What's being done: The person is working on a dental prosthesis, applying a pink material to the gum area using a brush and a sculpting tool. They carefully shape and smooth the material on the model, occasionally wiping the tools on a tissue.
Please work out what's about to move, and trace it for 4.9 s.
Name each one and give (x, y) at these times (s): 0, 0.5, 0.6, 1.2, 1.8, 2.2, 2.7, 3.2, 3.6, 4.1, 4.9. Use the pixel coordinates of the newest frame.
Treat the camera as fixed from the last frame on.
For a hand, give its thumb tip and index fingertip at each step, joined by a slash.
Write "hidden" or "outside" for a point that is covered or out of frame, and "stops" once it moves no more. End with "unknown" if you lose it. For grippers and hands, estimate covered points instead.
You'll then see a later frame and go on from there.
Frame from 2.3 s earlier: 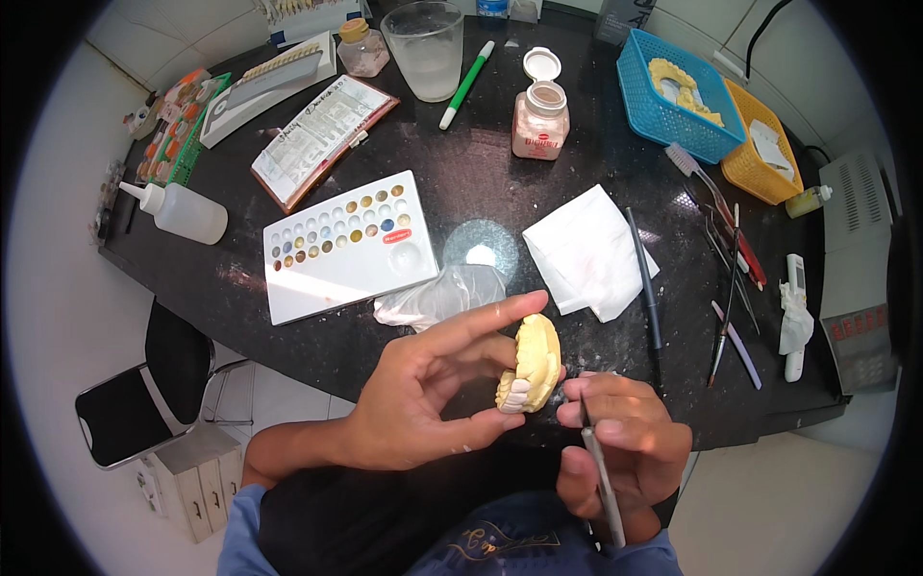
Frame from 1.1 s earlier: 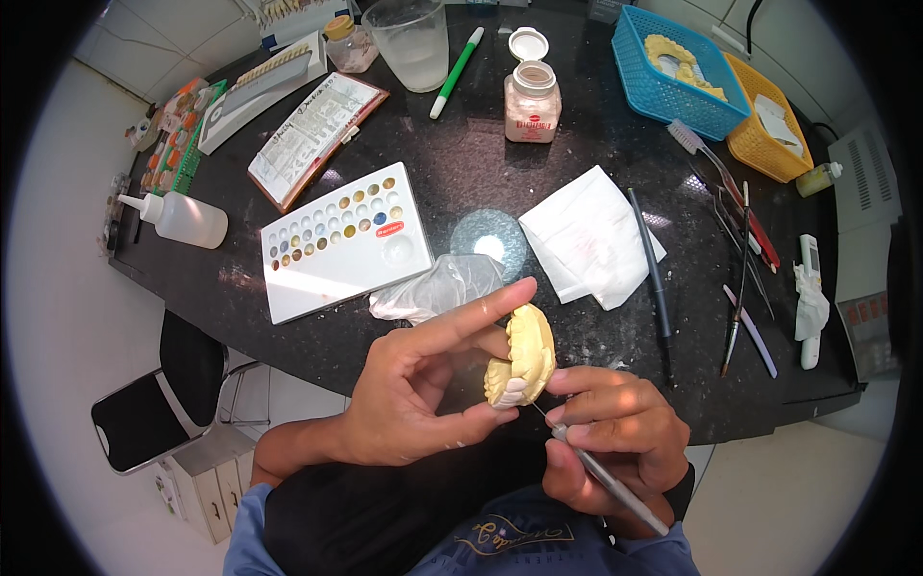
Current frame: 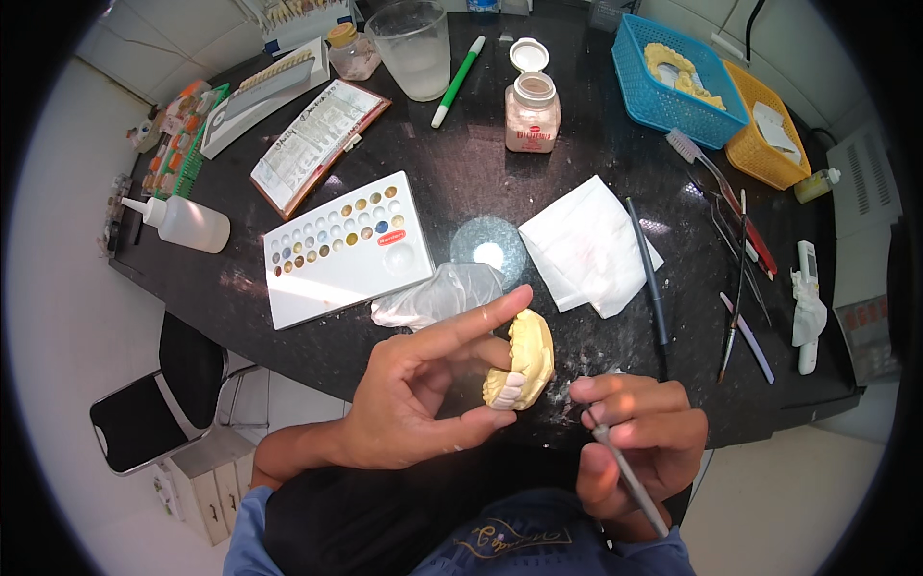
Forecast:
yellow plaster dental model: (529, 359) (545, 385) (544, 388) (535, 396) (518, 351) (508, 331) stops
pinkish white dental bridge: (509, 390) (528, 387) (532, 384) (517, 387) (490, 345) (472, 353) (474, 364) stops
silver sculpting knife: (627, 474) (631, 414) (634, 414) (626, 429) (597, 502) (600, 494) (562, 489) (561, 485) (561, 484) stops
left hand: (506, 423)/(506, 289) (512, 435)/(528, 337) (506, 428)/(523, 337) (491, 432)/(514, 376) (482, 394)/(485, 335) (479, 401)/(471, 340) (480, 402)/(459, 365) stops
right hand: (577, 439)/(618, 423) (553, 386)/(573, 326) (553, 392)/(578, 335) (540, 397)/(575, 345) (568, 451)/(607, 433) (538, 438)/(593, 418) (503, 440)/(550, 425) stops

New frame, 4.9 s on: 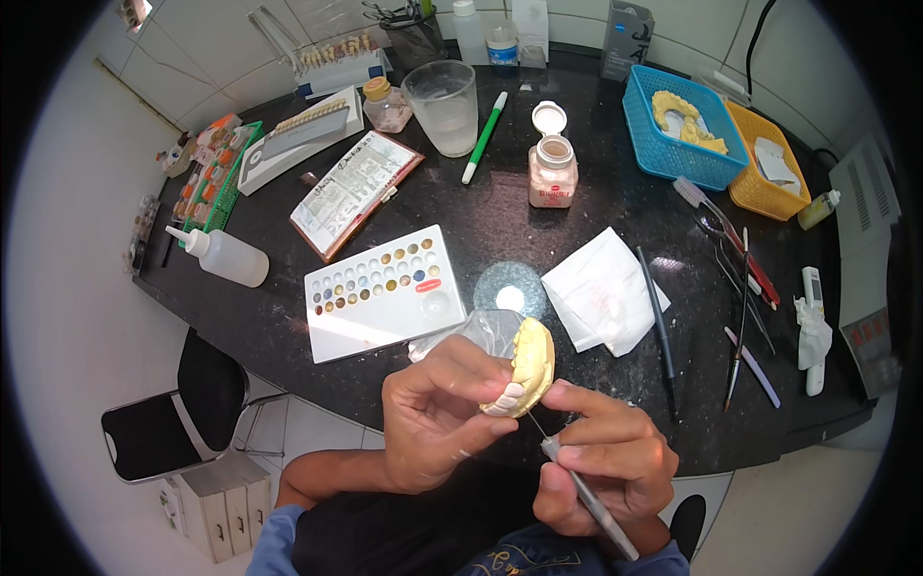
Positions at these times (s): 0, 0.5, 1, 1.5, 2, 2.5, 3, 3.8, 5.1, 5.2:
yellow plaster dental model: (531, 367) (528, 365) (528, 364) (527, 362) (524, 361) (537, 377) (537, 386) (538, 403) stops
pinkish white dental bridge: (505, 399) (505, 401) (505, 396) (504, 391) (502, 394) (528, 368) (547, 371) (568, 400) stops
silver sculpting knife: (586, 492) (584, 492) (589, 498) (587, 490) (584, 490) (734, 370) (702, 305) (670, 300) stops
left hand: (511, 428)/(494, 399) (509, 429)/(493, 400) (510, 426)/(492, 394) (509, 425)/(492, 387) (513, 424)/(493, 389) (518, 413)/(529, 365) (532, 411)/(539, 363) (529, 422)/(540, 375) stops
right hand: (534, 460)/(566, 445) (535, 461)/(571, 444) (541, 465)/(571, 453) (548, 457)/(572, 435) (536, 454)/(564, 440) (702, 371)/(708, 344) (709, 343)/(719, 297) (570, 428)/(568, 347) (571, 412)/(571, 360) (571, 413)/(571, 361)

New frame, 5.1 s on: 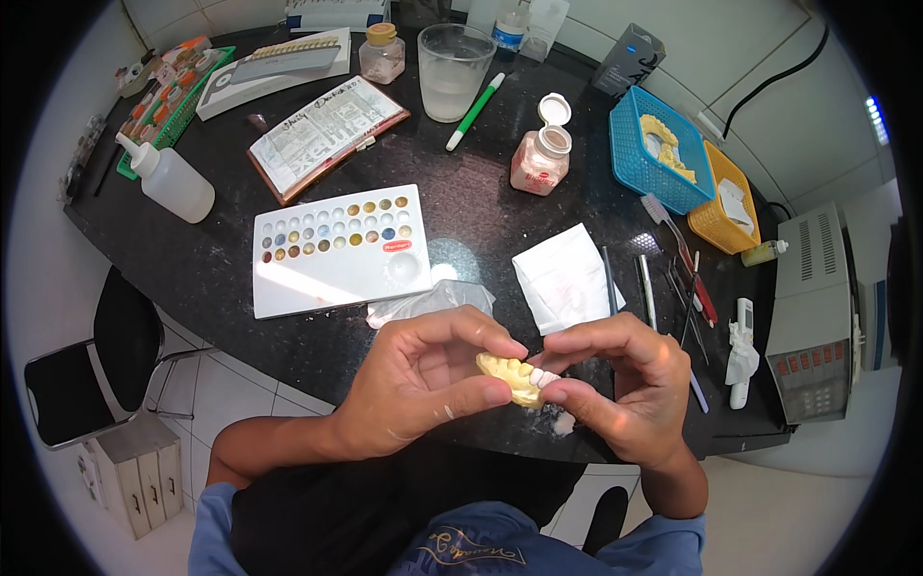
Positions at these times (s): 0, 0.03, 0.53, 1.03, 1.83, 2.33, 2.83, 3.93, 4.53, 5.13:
yellow plaster dental model: (512, 379) (512, 379) (506, 366) (522, 340) (515, 346) (512, 347) hidden (465, 323) (427, 330) (540, 347)
pinkish white dental bridge: (542, 379) (542, 379) (532, 364) (546, 349) (544, 359) (542, 359) (543, 358) (612, 245) (574, 263) (574, 263)
left hand: (507, 398)/(516, 353) (507, 399)/(515, 352) (483, 365)/(497, 322) (512, 379)/(501, 284) (519, 390)/(496, 296) (517, 391)/(494, 297) unknown
right hand: (544, 392)/(549, 341) (544, 393)/(549, 342) (520, 410)/(533, 343) (520, 385)/(541, 348) (537, 385)/(542, 351) (536, 379)/(542, 357) (538, 379)/(542, 359) (614, 262)/(618, 251) (772, 248)/(769, 240) (704, 276)/(703, 258)

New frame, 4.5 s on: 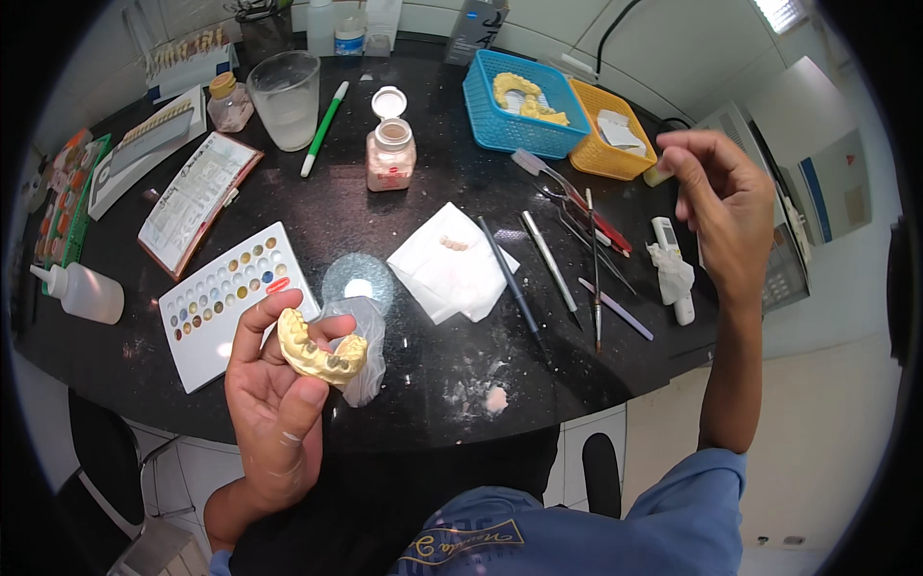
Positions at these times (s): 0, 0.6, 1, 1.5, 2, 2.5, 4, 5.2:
yellow plaster dental model: (320, 356) (438, 337) (439, 337) (444, 337) (457, 348) (493, 340) (610, 400) (532, 439)
toothbrush with red handle: (574, 194) (566, 189) (583, 186) (591, 258) (539, 388) (581, 357) (698, 309) (609, 423)
left hand: (326, 380)/(296, 288) (440, 353)/(423, 285) (438, 357)/(423, 289) (452, 367)/(432, 291) (453, 381)/(445, 302) (497, 370)/(486, 289) (592, 442)/(616, 324) (535, 452)/(539, 400)
right hand: (661, 165)/(657, 158) (607, 213)/(601, 196) (616, 205)/(611, 188) (625, 284)/(612, 255) (593, 377)/(587, 349) (595, 383)/(602, 350) (672, 366)/(694, 334) (595, 454)/(602, 429)

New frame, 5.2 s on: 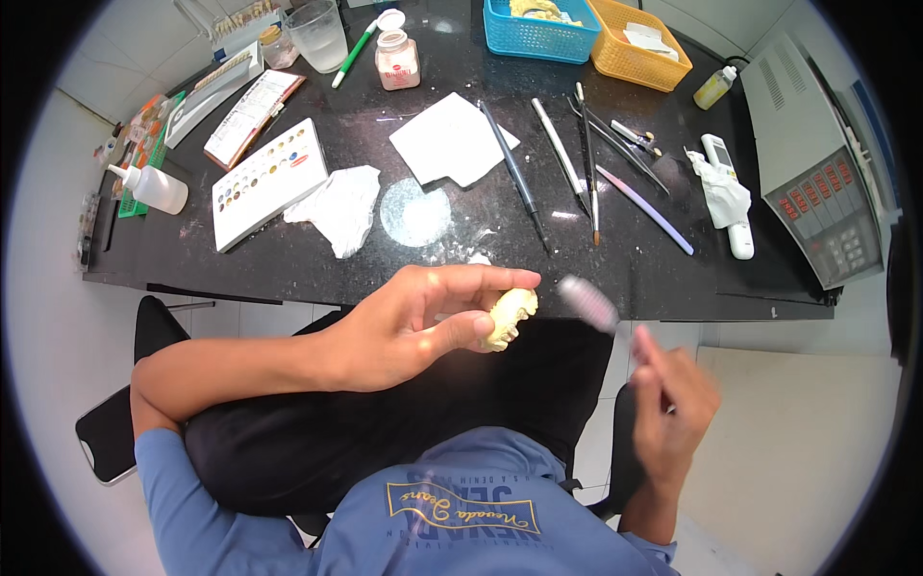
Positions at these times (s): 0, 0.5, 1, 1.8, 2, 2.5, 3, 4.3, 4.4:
yellow plaster dental model: (509, 315) (491, 302) (498, 300) (494, 267) (499, 267) (522, 384) (471, 340) (439, 219) (434, 208)
toothbrush with red handle: (627, 337) (600, 345) (587, 296) (542, 339) (560, 319) (649, 91) (524, 49) stops
left hand: (502, 323)/(531, 278) (483, 297)/(522, 268) (479, 279)/(532, 277) (484, 295)/(507, 224) (486, 293)/(510, 234) (498, 422)/(550, 360) (456, 380)/(507, 306) (436, 262)/(445, 189) (432, 250)/(439, 176)
right hand: (607, 375)/(615, 338) (597, 369)/(605, 334) (596, 347)/(610, 307) (598, 341)/(602, 307) (610, 318)/(610, 288) (673, 122)/(667, 94) (555, 90)/(556, 88) (480, 134)/(477, 122) (479, 134)/(477, 123)

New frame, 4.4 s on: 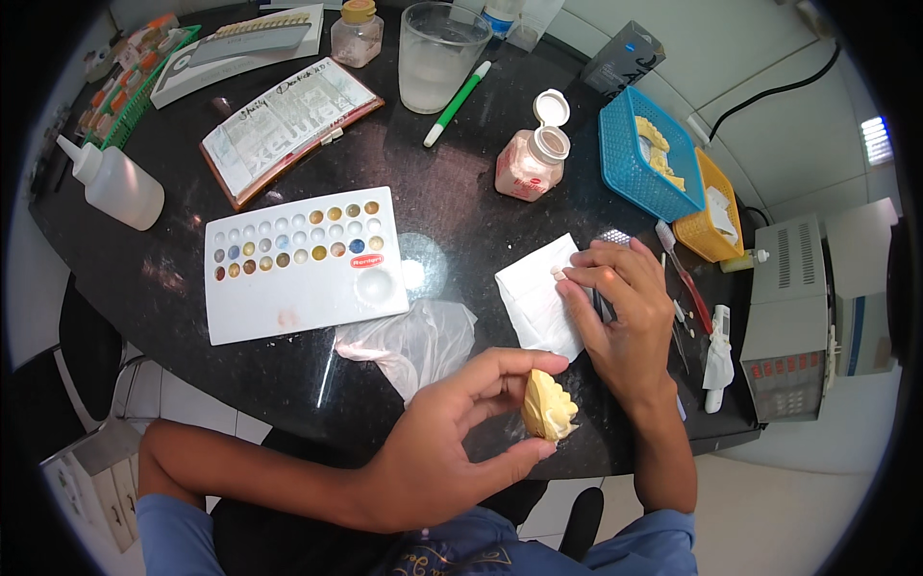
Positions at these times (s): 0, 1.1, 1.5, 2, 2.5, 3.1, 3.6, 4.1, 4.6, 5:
yellow plaster dental model: (548, 406) (525, 378) (521, 369) (522, 367) (517, 358) (511, 347) (511, 346) (514, 345) (527, 365) (528, 356)
pinkish white dental bridge: (558, 274) (579, 368) (563, 365) (558, 371) (554, 375) (536, 350) (536, 348) (541, 351) (548, 374) (549, 351)
left hand: (544, 456)/(555, 363) (527, 429)/(514, 323) (522, 418)/(510, 316) (523, 414)/(511, 315) unknown
right hand: (572, 288)/(578, 278) (582, 383)/(573, 365) (568, 383)/(561, 365) (563, 388)/(554, 370) (557, 389)/(550, 371) (578, 382)/(567, 328) (569, 382)/(554, 333) (568, 382)/(560, 323) (598, 352)/(592, 345) (530, 407)/(572, 352)

